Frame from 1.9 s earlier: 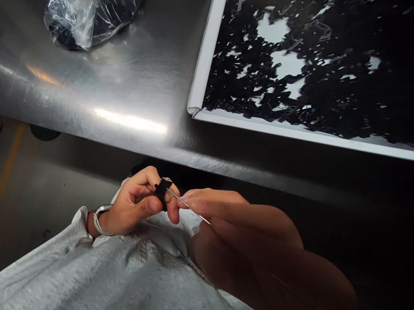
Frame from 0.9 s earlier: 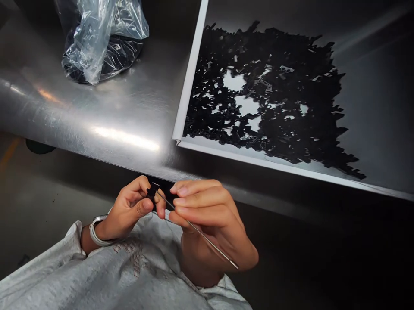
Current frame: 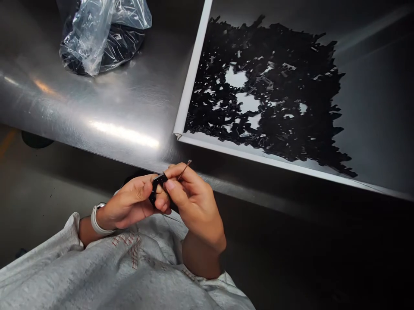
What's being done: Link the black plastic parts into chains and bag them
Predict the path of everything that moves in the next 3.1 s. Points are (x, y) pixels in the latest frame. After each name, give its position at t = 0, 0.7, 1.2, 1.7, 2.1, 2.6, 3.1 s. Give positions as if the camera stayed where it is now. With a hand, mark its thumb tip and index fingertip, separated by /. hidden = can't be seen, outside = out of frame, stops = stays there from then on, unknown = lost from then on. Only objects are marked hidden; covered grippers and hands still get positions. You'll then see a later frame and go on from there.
black plastic part: (158, 186) (162, 186) (164, 190) (168, 194) (174, 194) (182, 195) (185, 201)
thin metal pick tool: (181, 173) (185, 168) (191, 175) (206, 183) (220, 181) (226, 188) (232, 196)
left hand: (152, 180)/(157, 200) (153, 184)/(161, 198) (152, 177)/(160, 205) (153, 185)/(160, 209) (159, 187)/(166, 209) (173, 188)/(170, 193) (177, 204)/(177, 204)
right hand: (164, 178)/(164, 183) (154, 181)/(168, 182) (157, 190)/(161, 180) (168, 192)/(167, 182) (181, 195)/(180, 186) (185, 192)/(184, 190) (186, 198)/(185, 198)

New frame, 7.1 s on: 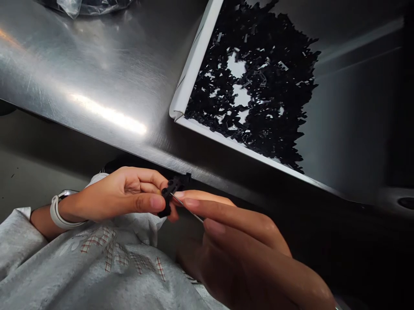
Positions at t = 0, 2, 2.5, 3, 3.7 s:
black plastic part: (173, 189) (169, 189) (169, 191) (170, 195) (171, 213)
left hand: (173, 202)/(171, 206) (171, 206)/(175, 209) (172, 206)/(169, 210) (169, 210)/(169, 215) (162, 222)/(164, 233)

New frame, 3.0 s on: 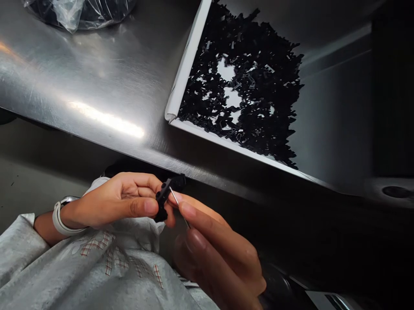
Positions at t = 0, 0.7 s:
black plastic part: (167, 192) (168, 207)
left hand: (165, 205)/(167, 211) (158, 213)/(163, 228)
right hand: (176, 229)/(193, 217) (264, 220)/(253, 207)

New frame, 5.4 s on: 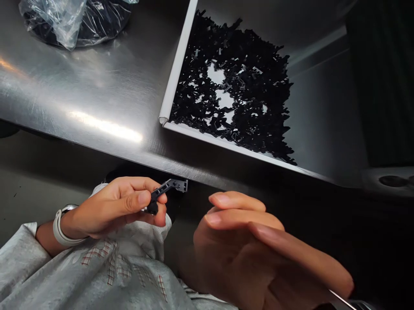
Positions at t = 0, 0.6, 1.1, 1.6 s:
black plastic part: (166, 189) (165, 192) (163, 182) (162, 160)
thin metal pick tool: hidden (199, 190) (208, 179) (225, 163)
left hand: (157, 191)/(163, 209) (162, 192)/(164, 209) (157, 179)/(166, 195) (155, 171)/(164, 179)

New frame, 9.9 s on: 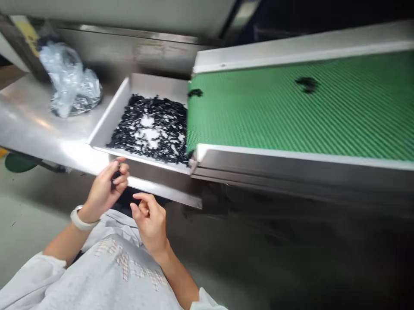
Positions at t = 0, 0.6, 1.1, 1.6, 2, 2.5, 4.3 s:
black plastic part: (116, 176) (88, 162) (90, 162) (95, 164) (90, 166) (88, 167) hidden
thin metal pick tool: hidden hidden hidden hidden (100, 189) (108, 182) hidden
black plastic part: hidden (95, 182) (93, 170) (96, 168) (99, 169) (96, 169) (92, 176)
left hand: (118, 161)/(120, 160) (91, 154)/(96, 155) (90, 158)/(91, 154) (97, 164)/(95, 162) (92, 158)/(94, 167) (87, 160)/(88, 169) (86, 175)/(92, 190)
right hand: (129, 204)/(131, 201) (88, 180)/(100, 174) (90, 177)/(87, 177) (95, 176)/(93, 173) (98, 178)/(95, 170) (103, 180)/(100, 169) unknown

